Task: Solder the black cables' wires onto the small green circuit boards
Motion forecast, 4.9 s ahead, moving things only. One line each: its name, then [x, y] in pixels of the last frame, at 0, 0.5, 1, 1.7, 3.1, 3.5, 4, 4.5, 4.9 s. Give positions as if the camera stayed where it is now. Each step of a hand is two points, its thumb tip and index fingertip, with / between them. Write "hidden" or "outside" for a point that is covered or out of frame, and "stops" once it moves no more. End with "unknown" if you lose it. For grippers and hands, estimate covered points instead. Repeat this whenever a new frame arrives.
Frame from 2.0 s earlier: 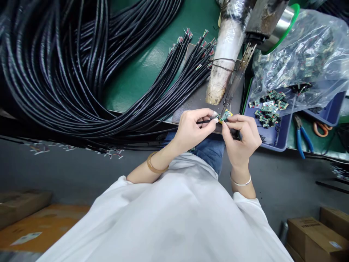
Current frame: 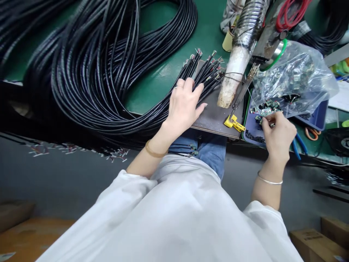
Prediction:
black cable with stripped wires: hidden [178, 112] [158, 65] [215, 133] [215, 134] [217, 135] [218, 137] [229, 142] [213, 132]
small green circuit board: hidden hidden [262, 122] [258, 125] [236, 125] [227, 128] [230, 128] [250, 128] [237, 127]
thin silver solder wire: hidden hidden hidden [253, 106] hidden hidden hidden [247, 114] hidden
left hand: [203, 103]/[203, 93] [182, 113]/[187, 102] [167, 89]/[163, 89] [227, 135]/[229, 134] [229, 133]/[225, 141] [229, 136]/[227, 142] [230, 136]/[227, 143] [233, 143]/[237, 142] [227, 133]/[221, 138]
right hand: [264, 120]/[265, 121] [254, 123]/[258, 124] [252, 123]/[257, 125] [261, 126]/[265, 128] [240, 130]/[240, 131] [231, 134]/[231, 133] [232, 137]/[232, 137] [255, 133]/[256, 134] [243, 136]/[246, 136]

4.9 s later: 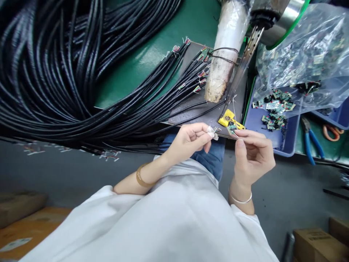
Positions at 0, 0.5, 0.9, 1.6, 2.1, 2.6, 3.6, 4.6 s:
black cable with stripped wires: [201, 134] [203, 136] [203, 138] [202, 139] [202, 141] [204, 136] [203, 124] [204, 120]
small green circuit board: [232, 128] [225, 130] [232, 130] [225, 131] [227, 129] [233, 130] [224, 119] [226, 115]
left hand: [218, 135]/[212, 140] [220, 139]/[215, 142] [222, 142]/[217, 143] [219, 143]/[216, 141] [217, 142]/[216, 145] [221, 139]/[218, 140] [219, 123]/[212, 134] [219, 120]/[216, 128]
right hand: [239, 140]/[242, 140] [233, 136]/[235, 138] [238, 140]/[241, 142] [233, 137]/[236, 140] [238, 138]/[241, 140] [237, 141]/[242, 142] [223, 133]/[223, 134] [224, 129]/[225, 132]

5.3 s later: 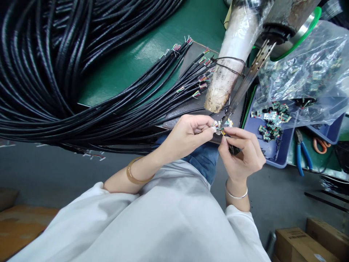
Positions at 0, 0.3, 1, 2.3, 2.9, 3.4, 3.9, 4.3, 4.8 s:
black cable with stripped wires: [202, 130] [201, 130] [201, 138] [202, 130] [203, 127] [203, 130] [198, 140] [198, 145] [198, 140]
small green circuit board: [226, 125] [226, 125] [220, 137] [223, 132] [226, 127] [224, 131] [223, 143] [220, 143] [220, 139]
left hand: [217, 132]/[215, 139] [215, 132]/[214, 139] [216, 139]/[212, 146] [216, 134]/[210, 142] [216, 131]/[209, 136] [214, 134]/[208, 140] [215, 142]/[213, 147] [214, 149]/[212, 151] [211, 146]/[213, 150]
right hand: [222, 137]/[223, 142] [222, 140]/[223, 145] [222, 145]/[223, 147] [223, 140]/[224, 143] [225, 136]/[226, 139] [225, 138]/[226, 141] [224, 145]/[232, 149] [225, 149]/[222, 140] [217, 157]/[212, 147]

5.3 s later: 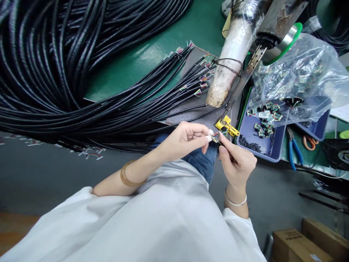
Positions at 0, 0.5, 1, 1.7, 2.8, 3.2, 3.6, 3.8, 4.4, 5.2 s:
black cable with stripped wires: [200, 136] [199, 135] [200, 138] [205, 123] [206, 122] [207, 120] [206, 125] [202, 128] [201, 129] [206, 121]
small green circuit board: [220, 134] [222, 133] [220, 140] [224, 125] [224, 124] [226, 123] [225, 128] [221, 133] [221, 131] [226, 124]
left hand: [214, 141]/[211, 145] [213, 139]/[208, 146] [215, 144]/[209, 147] [217, 127]/[212, 133] [218, 129]/[211, 131] [219, 127]/[211, 129] [217, 131]/[211, 134] [218, 134]/[211, 136] [213, 135]/[208, 138] [217, 127]/[210, 131]
right hand: [220, 147]/[219, 134] [219, 148]/[217, 136] [239, 148]/[246, 143] [223, 135]/[225, 136] [224, 134]/[225, 135] [225, 135]/[226, 137] [225, 136]/[226, 138] [226, 139]/[228, 141] [235, 141]/[241, 131] [224, 134]/[226, 135]

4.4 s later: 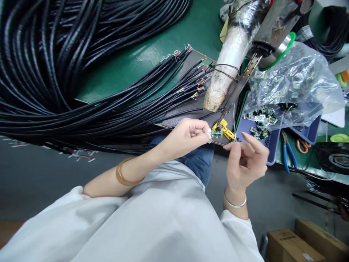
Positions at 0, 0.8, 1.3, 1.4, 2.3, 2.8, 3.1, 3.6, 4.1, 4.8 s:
black cable with stripped wires: [197, 132] [203, 125] [201, 133] [201, 138] [196, 142] [197, 140] [197, 143] [199, 144] [198, 142] [197, 137]
small green circuit board: [217, 135] [222, 128] [219, 136] [220, 139] [216, 143] [217, 141] [216, 143] [219, 142] [217, 142] [216, 139]
left hand: [210, 139]/[204, 141] [213, 131]/[206, 135] [213, 137]/[206, 144] [214, 141]/[209, 145] [212, 144]/[211, 145] [213, 143]/[211, 143] [213, 144]/[211, 147] [214, 147]/[212, 149] [211, 146]/[209, 149] [209, 137]/[206, 141]
right hand: [231, 145]/[237, 135] [220, 137]/[222, 138] [223, 138]/[225, 138] [226, 137]/[228, 138] [220, 150]/[216, 138] [221, 152]/[219, 141] [218, 149]/[215, 141] [217, 145]/[216, 143] [215, 146]/[214, 145] [235, 146]/[241, 144]

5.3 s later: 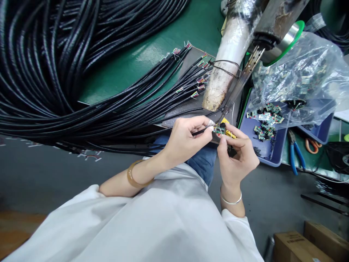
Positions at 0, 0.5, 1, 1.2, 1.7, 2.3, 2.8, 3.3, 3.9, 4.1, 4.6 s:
black cable with stripped wires: [201, 131] [201, 129] [200, 130] [200, 131] [198, 131] [201, 128] [200, 132] [194, 173] [189, 152] [187, 146] [196, 144]
small green circuit board: [221, 130] [221, 129] [221, 130] [219, 130] [220, 134] [222, 129] [219, 136] [215, 181] [205, 157] [205, 146] [221, 135]
left hand: [213, 131]/[212, 133] [213, 129]/[213, 132] [212, 129]/[210, 134] [211, 130]/[209, 135] [214, 137]/[210, 141] [214, 130]/[215, 136] [212, 138]/[210, 145] [206, 182]/[199, 184] [208, 160]/[205, 162] [203, 150]/[204, 153] [208, 145]/[215, 143]
right hand: [220, 140]/[223, 141] [220, 137]/[222, 137] [220, 141]/[220, 145] [219, 142]/[219, 146] [221, 141]/[222, 145] [221, 134]/[221, 136] [236, 145]/[239, 144] [260, 151]/[260, 147] [252, 148]/[256, 149] [261, 143]/[264, 145] [225, 146]/[221, 145]

